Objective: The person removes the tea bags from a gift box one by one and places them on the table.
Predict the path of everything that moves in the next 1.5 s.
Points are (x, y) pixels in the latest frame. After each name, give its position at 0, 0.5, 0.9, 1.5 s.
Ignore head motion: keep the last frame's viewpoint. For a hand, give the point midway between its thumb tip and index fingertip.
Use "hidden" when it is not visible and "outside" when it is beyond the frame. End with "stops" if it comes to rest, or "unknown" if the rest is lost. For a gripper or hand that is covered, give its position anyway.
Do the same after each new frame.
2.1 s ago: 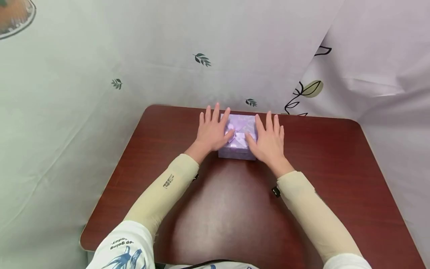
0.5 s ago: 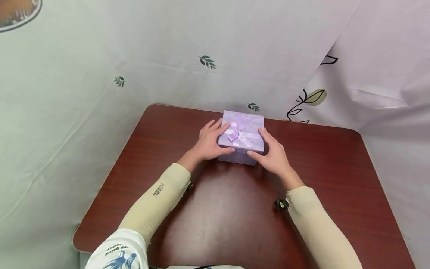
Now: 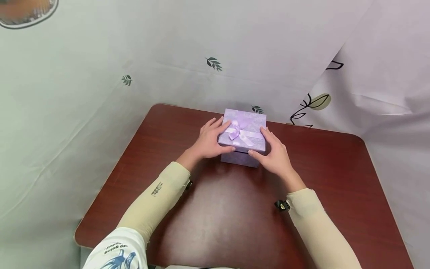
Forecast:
purple gift box lid with bow: (243, 130) (234, 128) (224, 127) (210, 126)
right hand: (253, 140) (244, 138) (234, 137) (220, 136)

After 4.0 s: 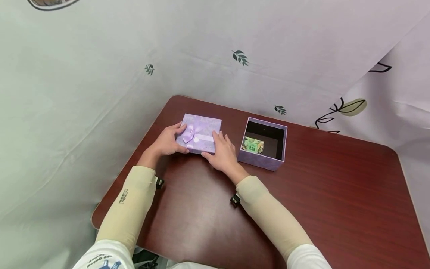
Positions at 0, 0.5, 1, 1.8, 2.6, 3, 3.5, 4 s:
purple gift box lid with bow: (199, 134) (200, 137) (200, 139) (200, 140) (204, 142) stops
left hand: (183, 137) (184, 140) (184, 142) (183, 142) (195, 134) (206, 132) (223, 132) (236, 137)

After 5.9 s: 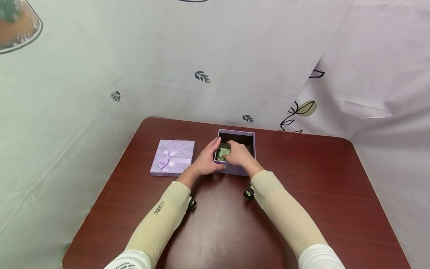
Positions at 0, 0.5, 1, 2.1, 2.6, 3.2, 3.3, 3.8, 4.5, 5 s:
green tea bag: (223, 154) (224, 154) (225, 154) (226, 153) (226, 152) (229, 149) (230, 148) (235, 146) (248, 145) (255, 145)
right hand: (223, 148) (225, 149) (224, 149) (225, 151) (226, 149) (230, 144) (231, 144) (235, 141) (245, 141) (251, 140)

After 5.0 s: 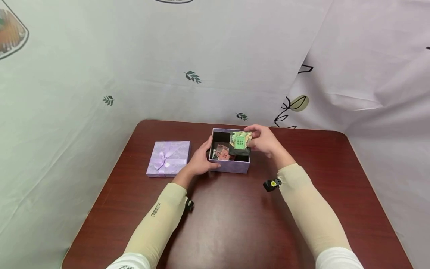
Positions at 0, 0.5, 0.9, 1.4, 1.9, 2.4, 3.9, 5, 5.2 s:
green tea bag: (241, 142) (247, 140) (253, 141) (255, 141) (260, 141) (262, 144) (259, 149) (252, 150) (252, 150)
right hand: (243, 138) (251, 137) (257, 137) (262, 139) (268, 140) (268, 144) (268, 146) (264, 137) (261, 135)

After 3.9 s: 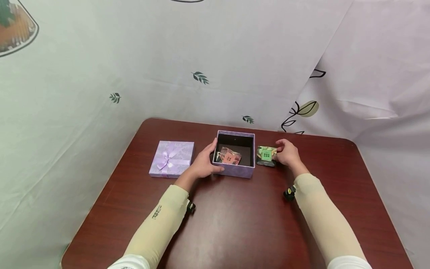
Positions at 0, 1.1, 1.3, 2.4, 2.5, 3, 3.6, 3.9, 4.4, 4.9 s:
right hand: (274, 151) (271, 141) (268, 139) (247, 136) (244, 137) (234, 144) (228, 151) (228, 153) (227, 154) (226, 155)

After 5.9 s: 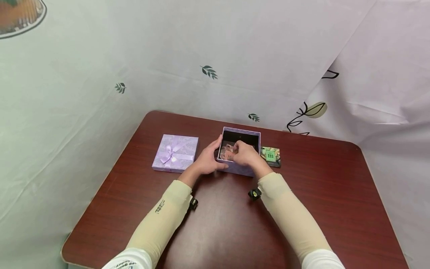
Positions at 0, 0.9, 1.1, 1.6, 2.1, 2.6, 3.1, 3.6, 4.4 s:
red tea bag: (228, 152) (228, 152) (228, 152) (229, 151) (234, 147) (241, 143) (249, 142) (257, 142) (267, 143)
right hand: (230, 155) (229, 151) (228, 152) (228, 150) (232, 146) (239, 143) (248, 141) (257, 141) (270, 142)

